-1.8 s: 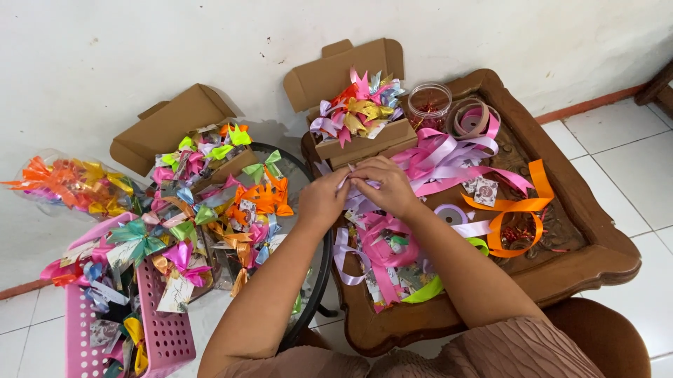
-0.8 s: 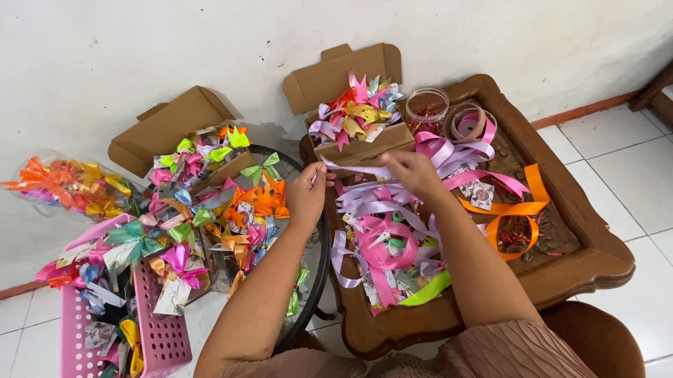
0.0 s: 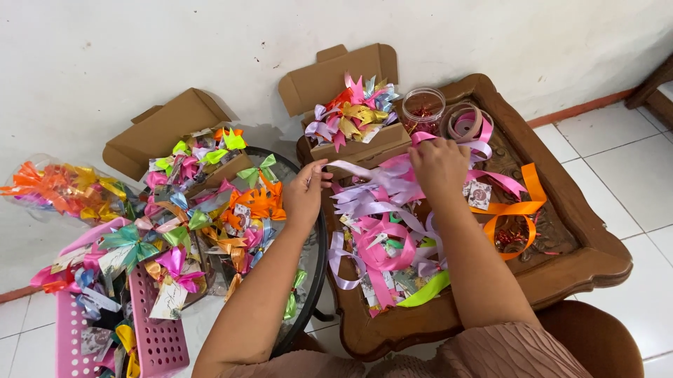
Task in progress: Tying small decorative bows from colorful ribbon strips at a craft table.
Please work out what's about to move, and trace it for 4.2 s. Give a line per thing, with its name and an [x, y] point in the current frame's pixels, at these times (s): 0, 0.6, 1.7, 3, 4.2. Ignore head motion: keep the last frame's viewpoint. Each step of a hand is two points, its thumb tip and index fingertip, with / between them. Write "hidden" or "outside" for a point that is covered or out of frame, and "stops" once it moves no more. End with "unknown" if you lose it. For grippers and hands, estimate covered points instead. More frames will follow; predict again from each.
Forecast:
lavender satin ribbon strip: [355, 169] [350, 171] [356, 190] [346, 169] [348, 173]
left hand: [314, 168]/[326, 160] [325, 169]/[339, 165] [354, 189]/[355, 202] [345, 179]/[346, 177] [349, 179]/[349, 177]
right hand: [411, 149]/[421, 153] [360, 177]/[359, 186] [356, 182]/[359, 193] [360, 182]/[359, 189] [351, 185]/[360, 185]

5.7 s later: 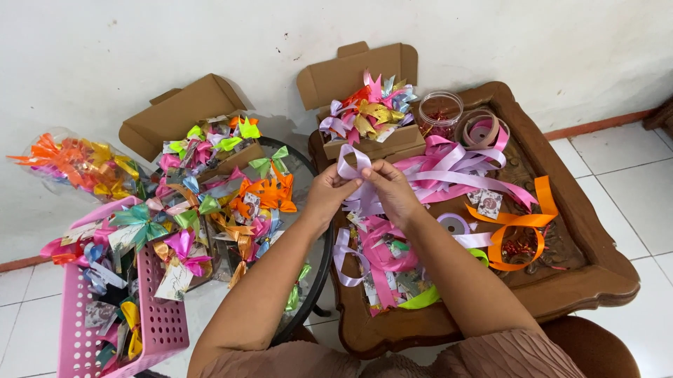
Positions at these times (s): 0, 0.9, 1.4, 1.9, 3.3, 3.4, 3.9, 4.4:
lavender satin ribbon strip: [353, 165] [352, 172] [353, 173] [358, 168] [359, 170] [364, 174] [365, 179] [357, 177]
left hand: [362, 181]/[357, 166] [357, 183]/[356, 169] [355, 185]/[358, 173] [364, 182]/[363, 174] [362, 182]/[359, 181] [364, 188]/[363, 186] [362, 190]/[362, 186] [355, 183]/[354, 178]
right hand: [363, 170]/[369, 172] [365, 186]/[359, 173] [370, 181]/[365, 178] [359, 182]/[365, 178] [378, 162]/[374, 159] [382, 157]/[373, 164] [373, 171]/[372, 162] [363, 183]/[360, 169]

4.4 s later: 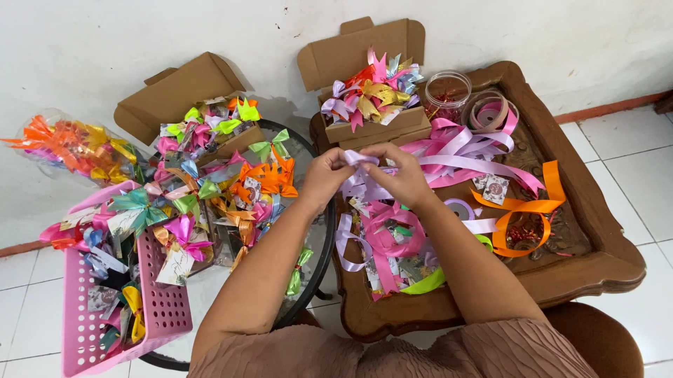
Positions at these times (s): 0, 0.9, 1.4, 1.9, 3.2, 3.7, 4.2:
right hand: [365, 167]/[363, 152] [368, 170]/[367, 165] [363, 164]/[362, 161] [362, 162]/[362, 159] [367, 163]/[366, 139] [368, 215]/[358, 191] [394, 179]/[387, 161]

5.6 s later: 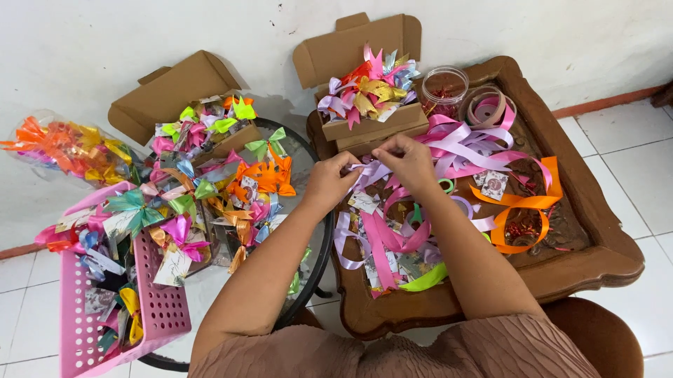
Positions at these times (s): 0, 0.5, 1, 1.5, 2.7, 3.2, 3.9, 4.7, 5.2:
lavender satin ribbon strip: [366, 169] [361, 169] [360, 170] [357, 166] [352, 160] [361, 169] [362, 176] [355, 160] [355, 164]
left hand: [359, 172]/[360, 166] [358, 171]/[363, 165] [354, 168]/[357, 164] [349, 161]/[354, 157] [350, 157]/[350, 146] [357, 165]/[356, 152] [359, 176]/[359, 166] [353, 160]/[352, 151] [352, 159]/[354, 152]
right hand: [374, 155]/[376, 150] [370, 158]/[377, 162] [367, 159]/[368, 159] [364, 159]/[364, 164] [350, 167]/[354, 164] [361, 170]/[360, 161] [362, 168]/[362, 164] [361, 166]/[360, 141] [359, 161]/[357, 149]

